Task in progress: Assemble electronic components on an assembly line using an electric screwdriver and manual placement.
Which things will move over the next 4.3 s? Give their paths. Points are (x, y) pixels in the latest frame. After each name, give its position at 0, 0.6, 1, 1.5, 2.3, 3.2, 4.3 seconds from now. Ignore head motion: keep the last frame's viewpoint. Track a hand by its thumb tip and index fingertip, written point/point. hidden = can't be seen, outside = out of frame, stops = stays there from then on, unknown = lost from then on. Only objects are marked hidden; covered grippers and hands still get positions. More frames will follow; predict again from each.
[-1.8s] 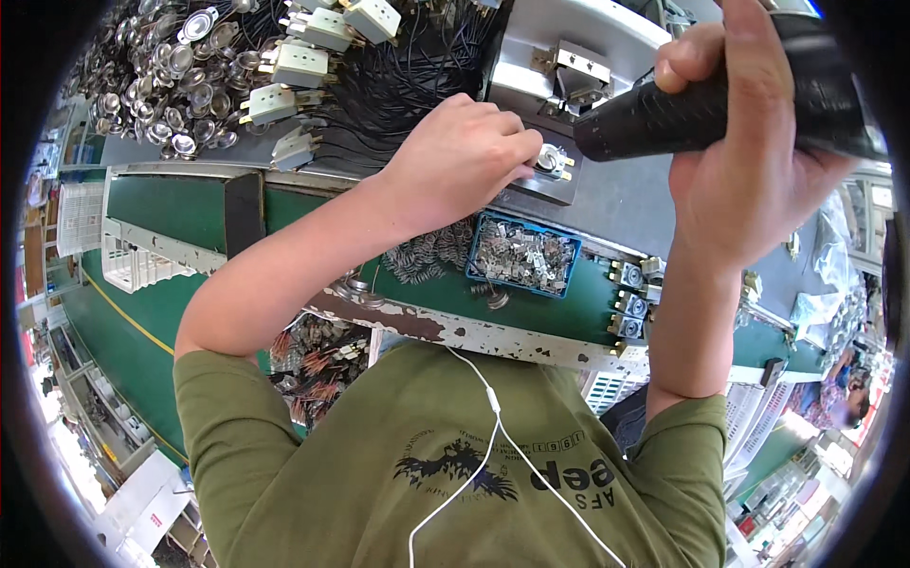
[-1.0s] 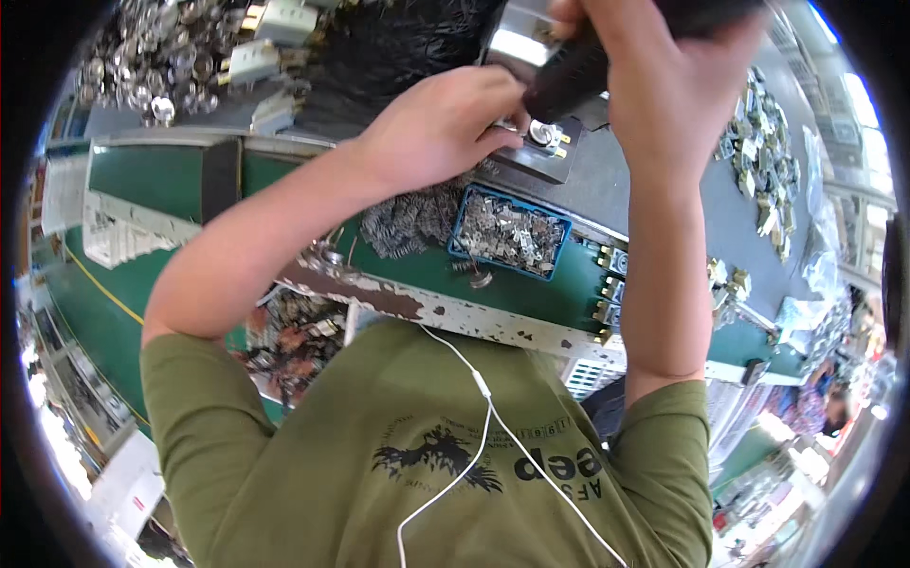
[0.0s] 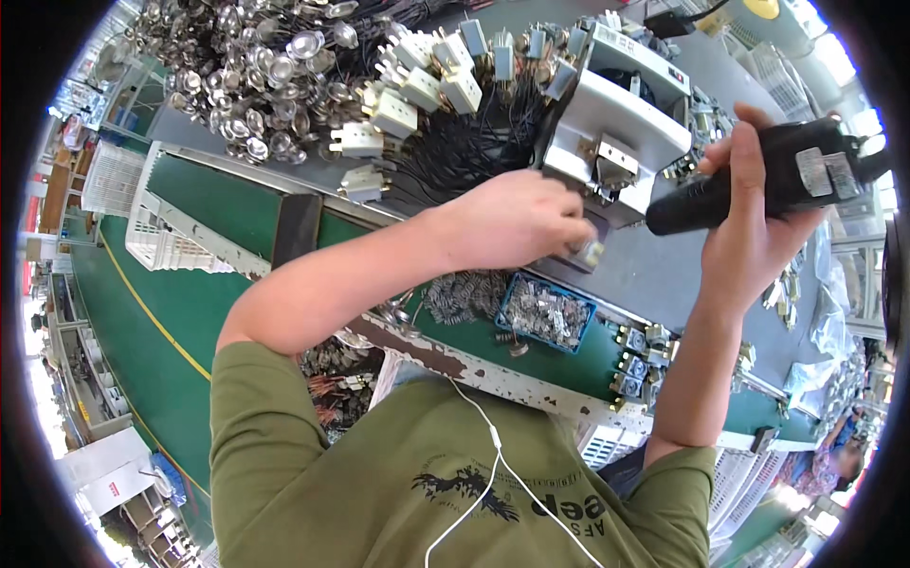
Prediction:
black electric screwdriver: (761, 177) (740, 145) stops
grey thermostat housing with brass terminals: hidden hidden hidden hidden (698, 321) (567, 285) (561, 229)
small coil spring: hidden hidden hidden hidden hidden (508, 180) (520, 212)
left hand: (556, 253)/(578, 237) (505, 70)/(522, 47) (530, 170)/(541, 155) (516, 214)/(520, 207) (517, 216)/(529, 205) (504, 186)/(516, 171) (522, 221)/(527, 209)
right hand: (743, 126)/(753, 121) (720, 261)/(768, 222) (662, 310)/(683, 267) (703, 343)/(711, 319) (697, 341)/(717, 272) (592, 252)/(599, 229) (573, 240)/(584, 218)

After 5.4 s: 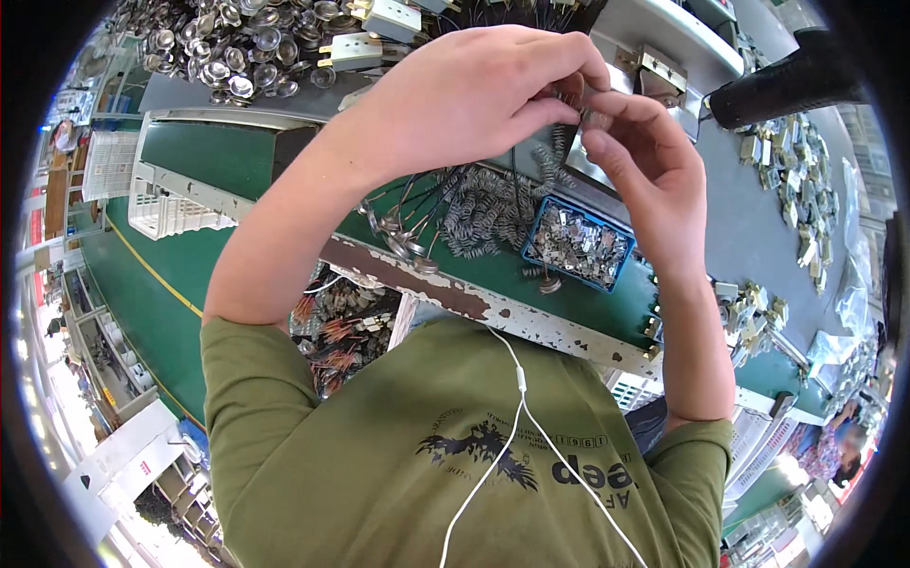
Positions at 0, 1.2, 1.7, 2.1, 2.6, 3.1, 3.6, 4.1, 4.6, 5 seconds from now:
grey thermostat housing with brass terminals: (594, 122) (620, 155) (620, 156) (618, 153) (618, 153) (618, 153) (618, 153) (618, 153) (618, 153) (638, 161)
round metal capsule with black-sleeved tube: (549, 284) hidden hidden hidden (668, 214) (643, 191) (677, 179) (629, 195) (603, 207) (637, 159)
left hand: (573, 113)/(589, 79) (608, 149)/(615, 133) (606, 151)/(610, 142) (591, 190)/(617, 173) (588, 196)/(601, 183) (589, 164)/(583, 149) (589, 191)/(593, 185) (572, 196)/(564, 178) (562, 198)/(562, 178) (611, 171)/(631, 141)
right hand: (596, 122)/(588, 99) (627, 236)/(631, 228) (613, 242)/(622, 226) (634, 232)/(641, 208) (647, 227)/(651, 182) (654, 193)/(620, 159) (698, 187)/(673, 148) (615, 224)/(629, 167) (606, 229)/(596, 191) (696, 191)/(712, 142)

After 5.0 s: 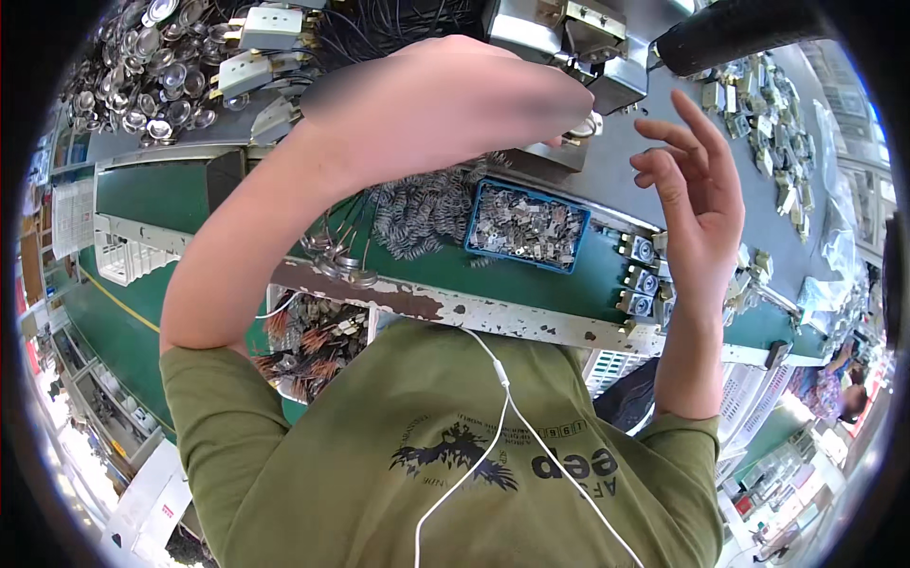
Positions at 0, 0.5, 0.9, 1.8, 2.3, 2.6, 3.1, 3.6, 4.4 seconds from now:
black electric screwdriver: (744, 28) (737, 26) (788, 105) (761, 34) (772, 78) (770, 43) (760, 41) (759, 38) (761, 31)
grey thermostat housing with brass terminals: (582, 128) (567, 132) (557, 124) (565, 127) stops
round metal capsule with black-sleeved tube: (580, 126) (562, 121) (551, 117) (557, 122) stops
left hand: (549, 145)/(571, 107) (526, 131)/(547, 107) (533, 131)/(553, 106) (532, 132)/(557, 112) (529, 125)/(558, 110) (525, 124)/(559, 110) (523, 126)/(558, 113) (536, 135)/(565, 113) (522, 127)/(559, 114)

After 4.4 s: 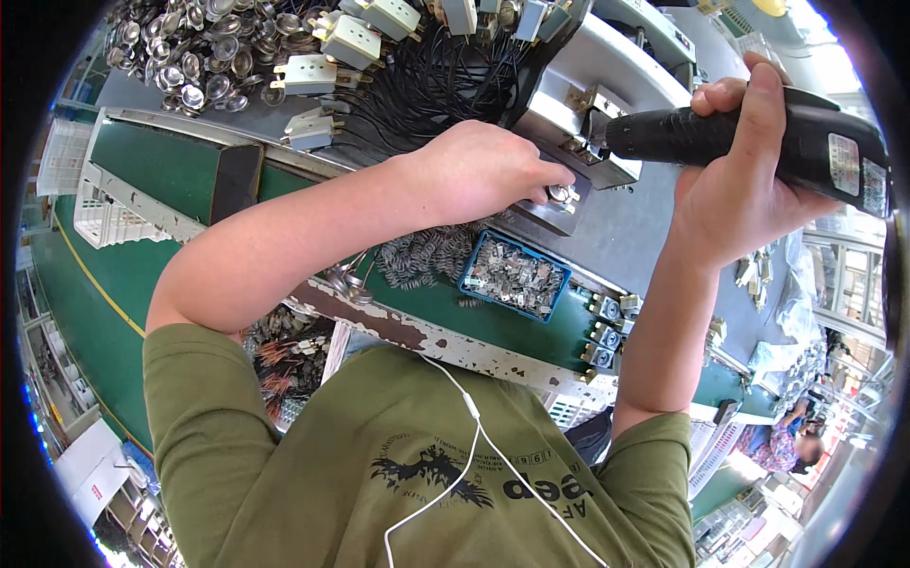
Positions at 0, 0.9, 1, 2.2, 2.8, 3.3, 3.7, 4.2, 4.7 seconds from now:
black electric screwdriver: (742, 141) (722, 187) (720, 186) hidden (757, 169) (753, 145) (708, 84) (741, 105) (740, 158)
left hand: (526, 188)/(558, 182) (535, 200)/(557, 177) (535, 200)/(556, 177) (523, 263)/(528, 261) (520, 286)/(528, 282) (534, 289)/(537, 279) (525, 251)/(521, 242) (515, 200)/(510, 185) (529, 202)/(528, 185)
right hand: (759, 59)/(824, 113) (727, 121)/(729, 119) (722, 120)/(725, 117) unknown

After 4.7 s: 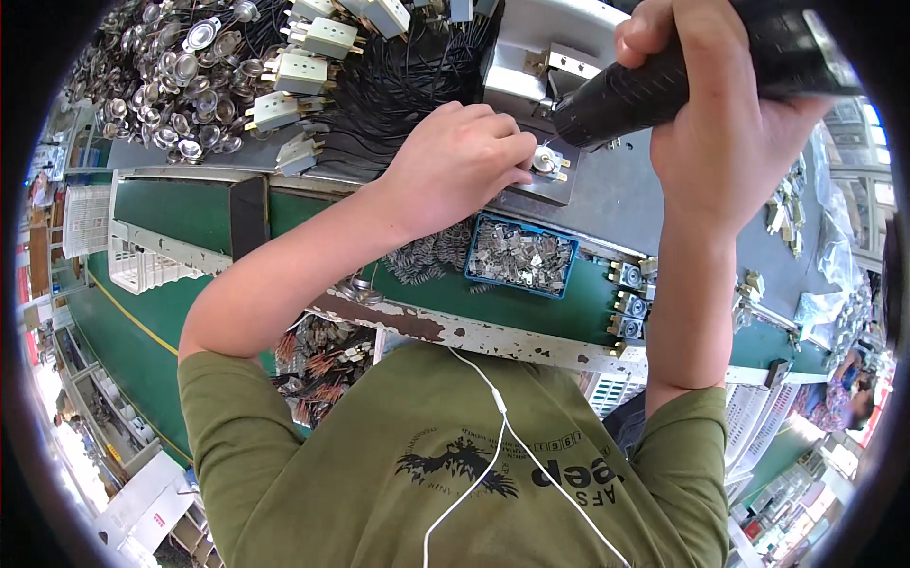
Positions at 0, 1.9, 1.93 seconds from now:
black electric screwdriver: (700, 74) (706, 80) (718, 80)
left hand: (519, 179)/(514, 163) (530, 184)/(537, 155) (533, 186)/(542, 159)
right hand: outside (628, 12)/outside (654, 3)/outside

